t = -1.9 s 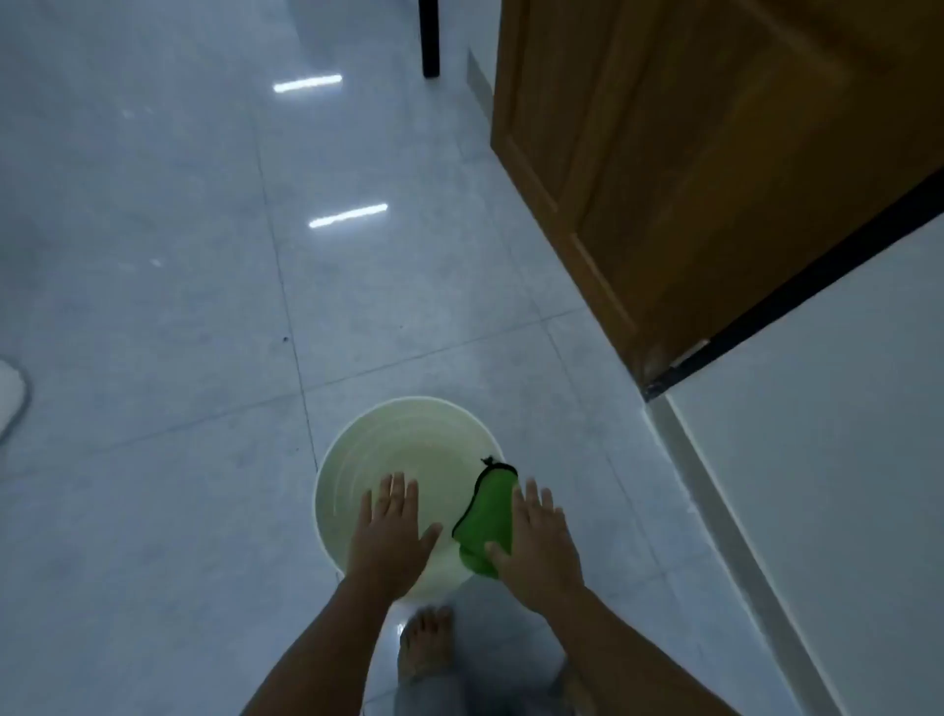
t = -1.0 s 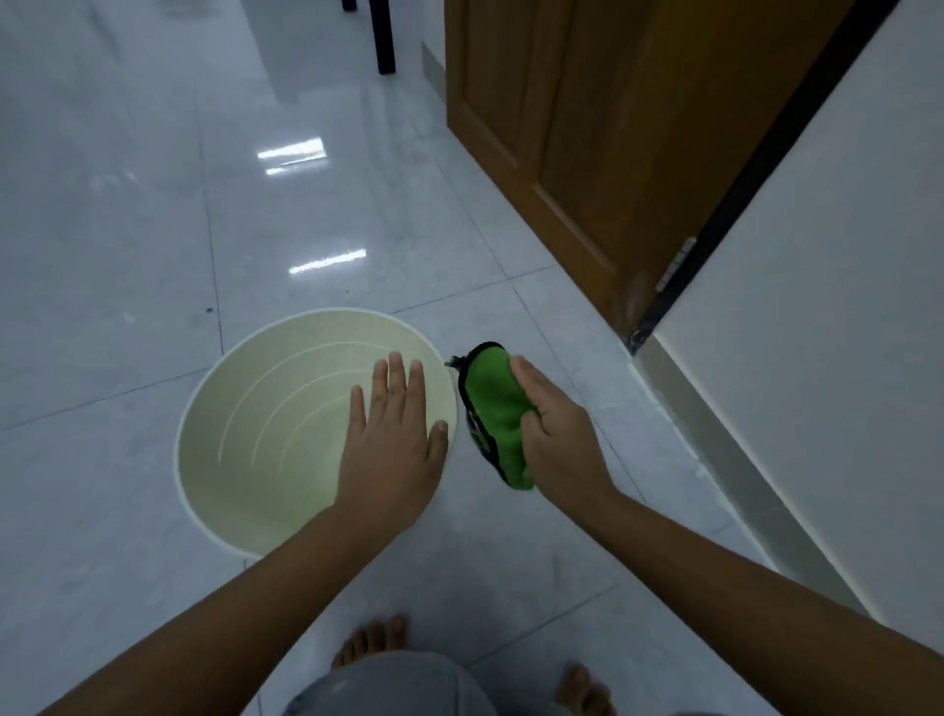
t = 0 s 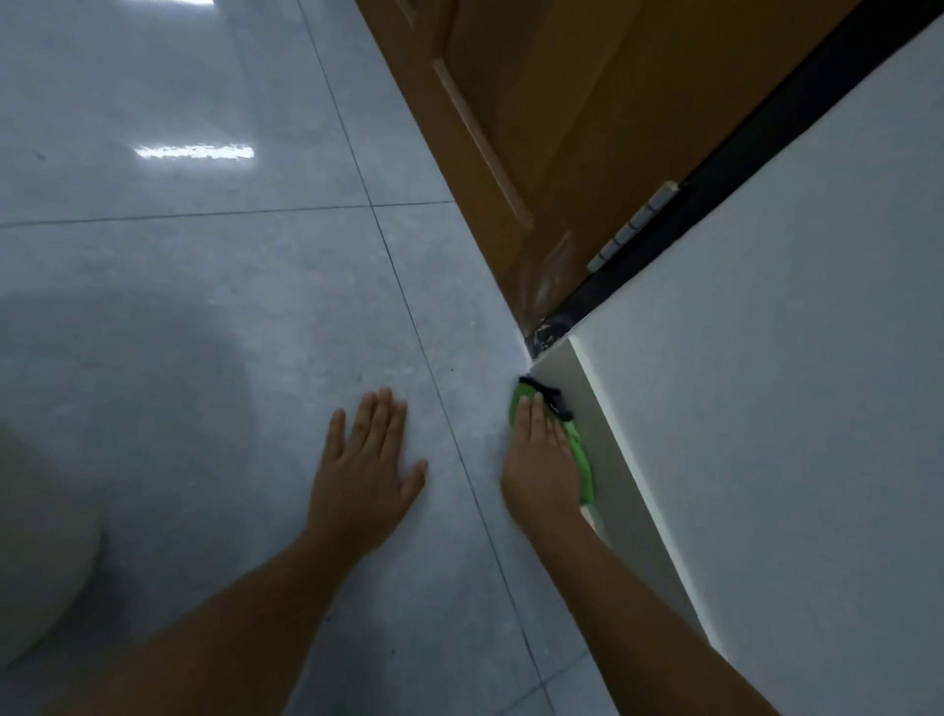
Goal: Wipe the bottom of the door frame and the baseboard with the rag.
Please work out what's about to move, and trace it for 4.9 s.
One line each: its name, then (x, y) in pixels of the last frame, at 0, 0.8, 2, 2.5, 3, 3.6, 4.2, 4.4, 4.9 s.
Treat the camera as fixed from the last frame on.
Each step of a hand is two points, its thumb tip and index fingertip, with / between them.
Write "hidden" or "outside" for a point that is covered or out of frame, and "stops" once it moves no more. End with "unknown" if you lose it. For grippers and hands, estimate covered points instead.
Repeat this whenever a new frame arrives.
green rag with black trim: (552, 427) (556, 440) (507, 317) (548, 451) (525, 415) (523, 408) (626, 633) (641, 682) (559, 457)
left hand: (421, 460)/(394, 408) (417, 456)/(392, 406) (418, 463)/(395, 410) (416, 461)/(394, 412) (416, 453)/(386, 418) (421, 502)/(395, 446) (427, 535)/(401, 484) (420, 537)/(393, 480) (429, 532)/(401, 476)
right hand: (526, 447)/(538, 398) (562, 495)/(546, 461) (499, 336)/(493, 289) (522, 472)/(539, 454) (493, 412)/(530, 386) (505, 418)/(510, 399) (615, 655)/(600, 612) (596, 678)/(597, 618) (525, 474)/(527, 428)

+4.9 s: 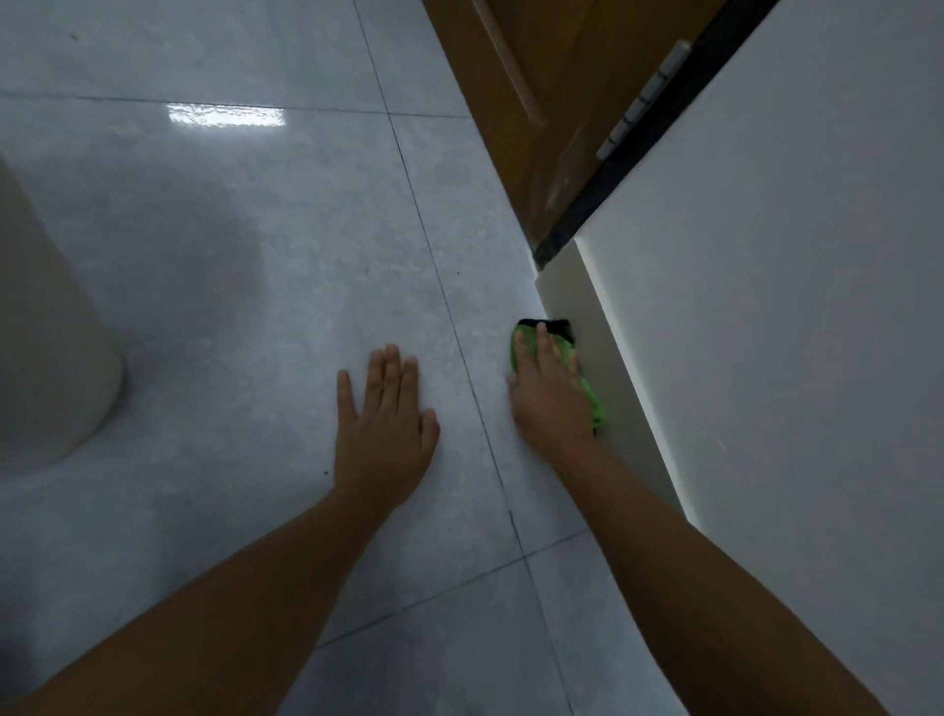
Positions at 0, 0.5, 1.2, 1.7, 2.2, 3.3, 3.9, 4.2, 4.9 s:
green rag with black trim: (556, 362) (563, 378) (579, 427) (553, 402) (558, 370) (696, 560) (670, 539) (733, 651) (617, 565)
left hand: (426, 414)/(402, 364) (427, 412)/(404, 365) (425, 417)/(405, 372) (421, 419)/(395, 376) (433, 451)/(410, 397) (439, 496)/(419, 452) (447, 514)/(434, 427) (445, 512)/(432, 422) (447, 528)/(434, 432)
right hand: (522, 376)/(527, 334) (538, 400)/(544, 347) (579, 463)/(580, 424) (551, 441)/(557, 391) (567, 403)/(558, 373) (665, 597)/(645, 537) (608, 546)/(613, 490) (663, 661)/(651, 592) (599, 605)/(610, 537)

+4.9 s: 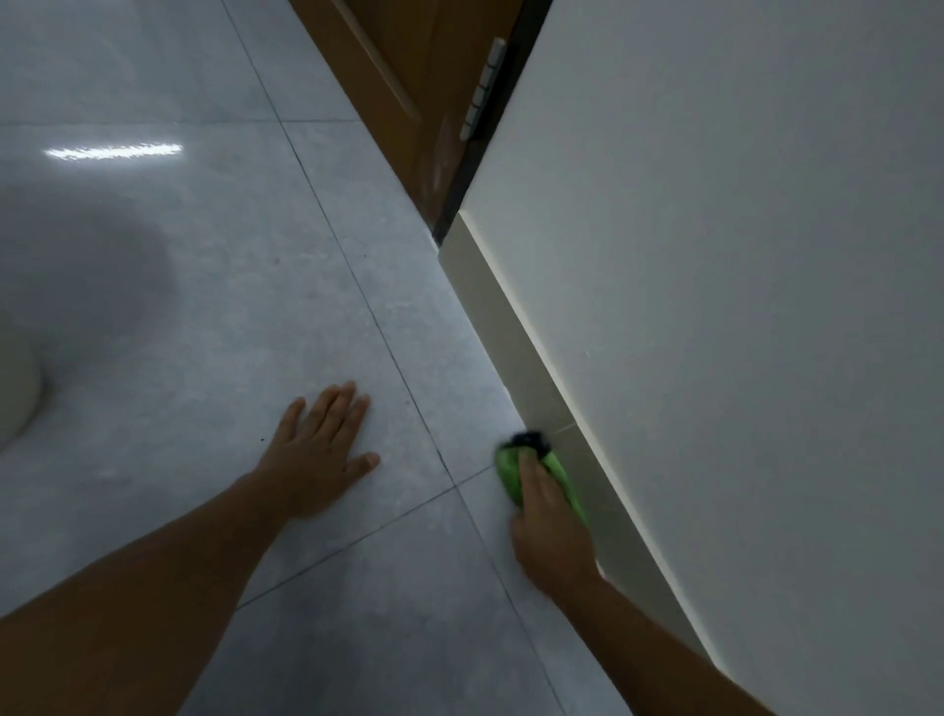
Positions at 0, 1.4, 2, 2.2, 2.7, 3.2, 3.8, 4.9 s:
green rag with black trim: (533, 471) (521, 463) (525, 460) (574, 557) (486, 390) (600, 598) (633, 657) (591, 533)
left hand: (372, 452)/(357, 384) (370, 444)/(357, 386) (373, 449)/(359, 382) (370, 449)/(359, 382) (411, 511)/(391, 474) (435, 561)/(399, 503) (437, 558)/(403, 511) (508, 643)/(479, 576)
right hand: (522, 507)/(525, 450) (522, 454)/(526, 439) (531, 492)/(528, 457) (600, 604)/(592, 564) (484, 414)/(470, 365) (618, 647)/(604, 598) (632, 692)/(624, 654) (554, 553)/(541, 505)

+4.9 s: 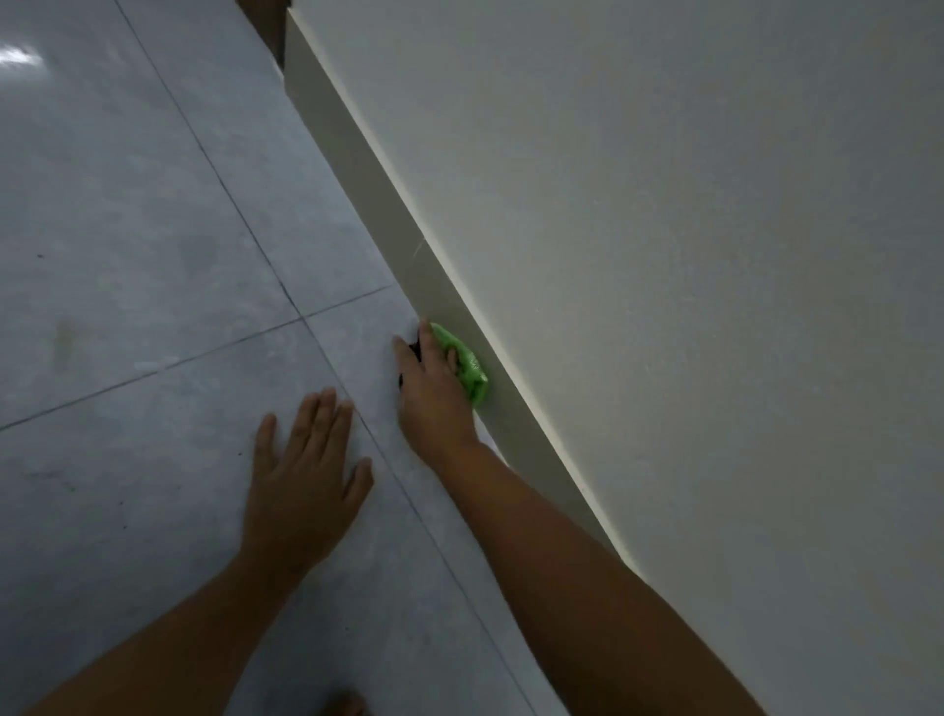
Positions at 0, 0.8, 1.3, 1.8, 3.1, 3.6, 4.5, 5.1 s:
green rag with black trim: (453, 362) (448, 409) (546, 597) (434, 370) (509, 524) (450, 326) (545, 534) (557, 552)
left hand: (361, 461)/(335, 406) (367, 465)/(343, 409) (373, 464)/(351, 412) (372, 466)/(348, 412) (356, 480)/(338, 439) (400, 509)/(377, 456) (430, 509)/(400, 451) (427, 511)/(409, 458)
right hand: (414, 382)/(403, 338) (419, 424)/(443, 370) (523, 681)/(557, 603) (418, 379)/(438, 345) (536, 564)/(530, 552) (454, 387)/(445, 345) (532, 591)/(534, 545) (523, 601)/(538, 544)

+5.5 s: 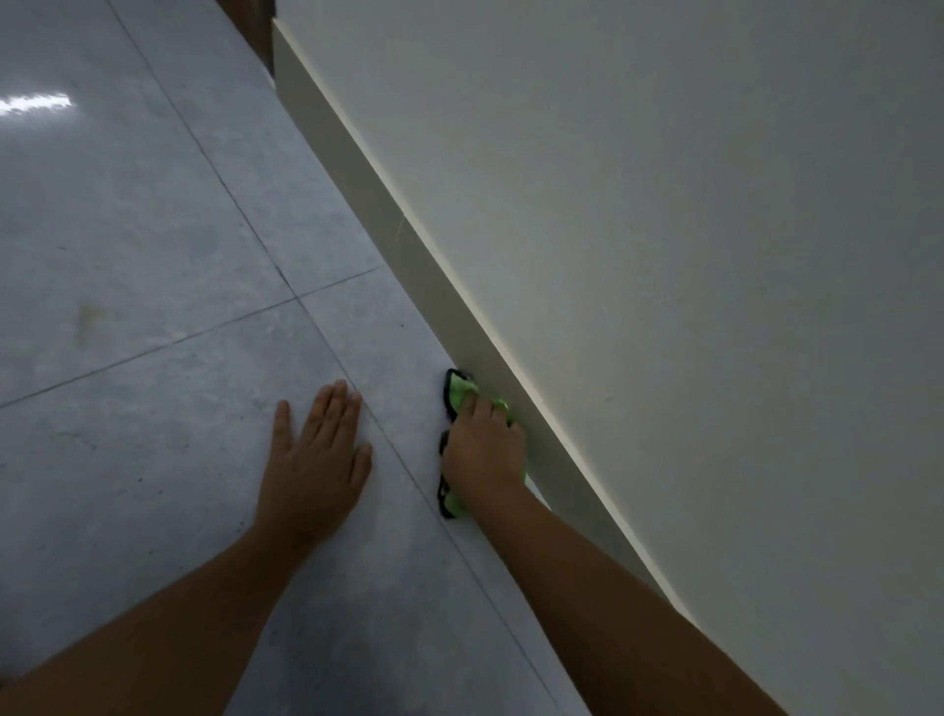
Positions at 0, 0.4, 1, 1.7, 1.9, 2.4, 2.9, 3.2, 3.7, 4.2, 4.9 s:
green rag with black trim: (470, 425) (553, 577) (482, 394) (469, 401) (582, 619) (503, 534) (570, 611) (508, 516) (692, 690) outside (531, 507)
left hand: (363, 444)/(344, 395) (372, 440)/(351, 394) (366, 450)/(351, 404) (360, 432)/(343, 391) (362, 448)/(344, 409) (425, 518)/(412, 474) (435, 525)/(426, 478) (427, 521)/(420, 476) (430, 522)/(427, 474) (386, 481)/(371, 440) (346, 379)/(320, 334)
right hand: (458, 428)/(475, 392) (555, 530)/(552, 513) (516, 440)/(505, 399) (481, 440)/(479, 412) (588, 628)/(592, 606) (537, 578)/(524, 512) (603, 637)/(588, 571) (546, 552)/(528, 509) outside/(695, 665) outside/(700, 669) (536, 531)/(535, 485)

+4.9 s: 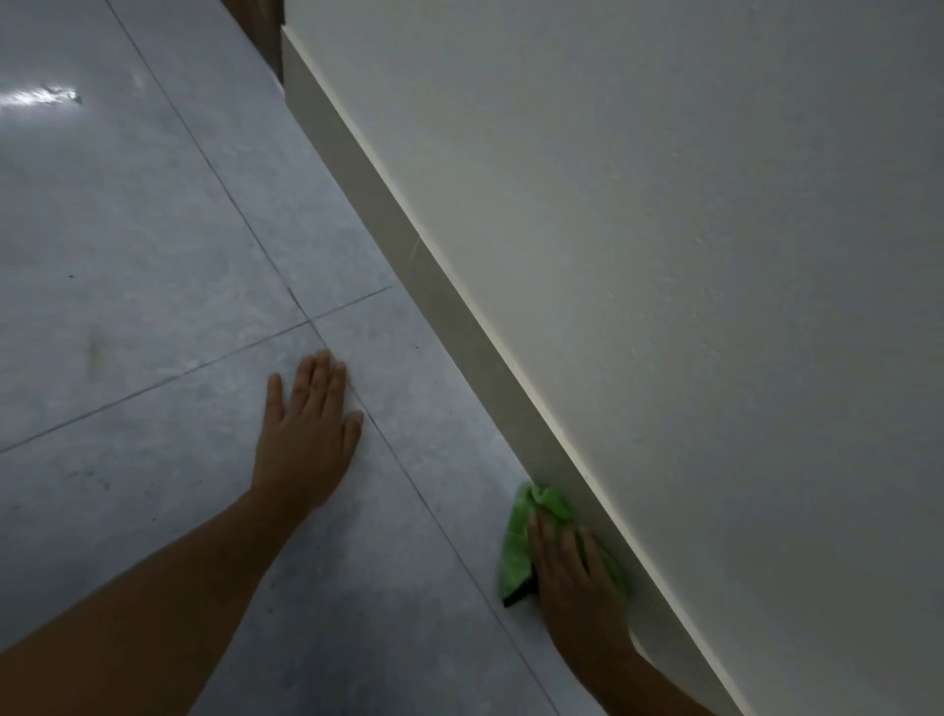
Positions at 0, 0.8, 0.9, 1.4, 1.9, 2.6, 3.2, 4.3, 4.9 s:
green rag with black trim: (544, 539) (498, 476) (497, 470) (458, 416) (314, 144) (280, 123) (279, 114) (464, 393) (594, 613)
left hand: (358, 409)/(331, 362) (345, 436)/(325, 380) (329, 441)/(315, 382) (296, 315)/(267, 264) (271, 271)/(230, 225) (257, 267)/(231, 238) (266, 259)/(239, 229) (291, 324)/(272, 292) (313, 365)/(295, 322)
right hand: (549, 565)/(548, 516) (503, 512)/(510, 464) (501, 515)/(509, 459) (470, 445)/(474, 401) (337, 167)/(336, 137) (295, 169)/(287, 128) (285, 131)/(276, 98) (486, 410)/(481, 381) (575, 575)/(604, 537)

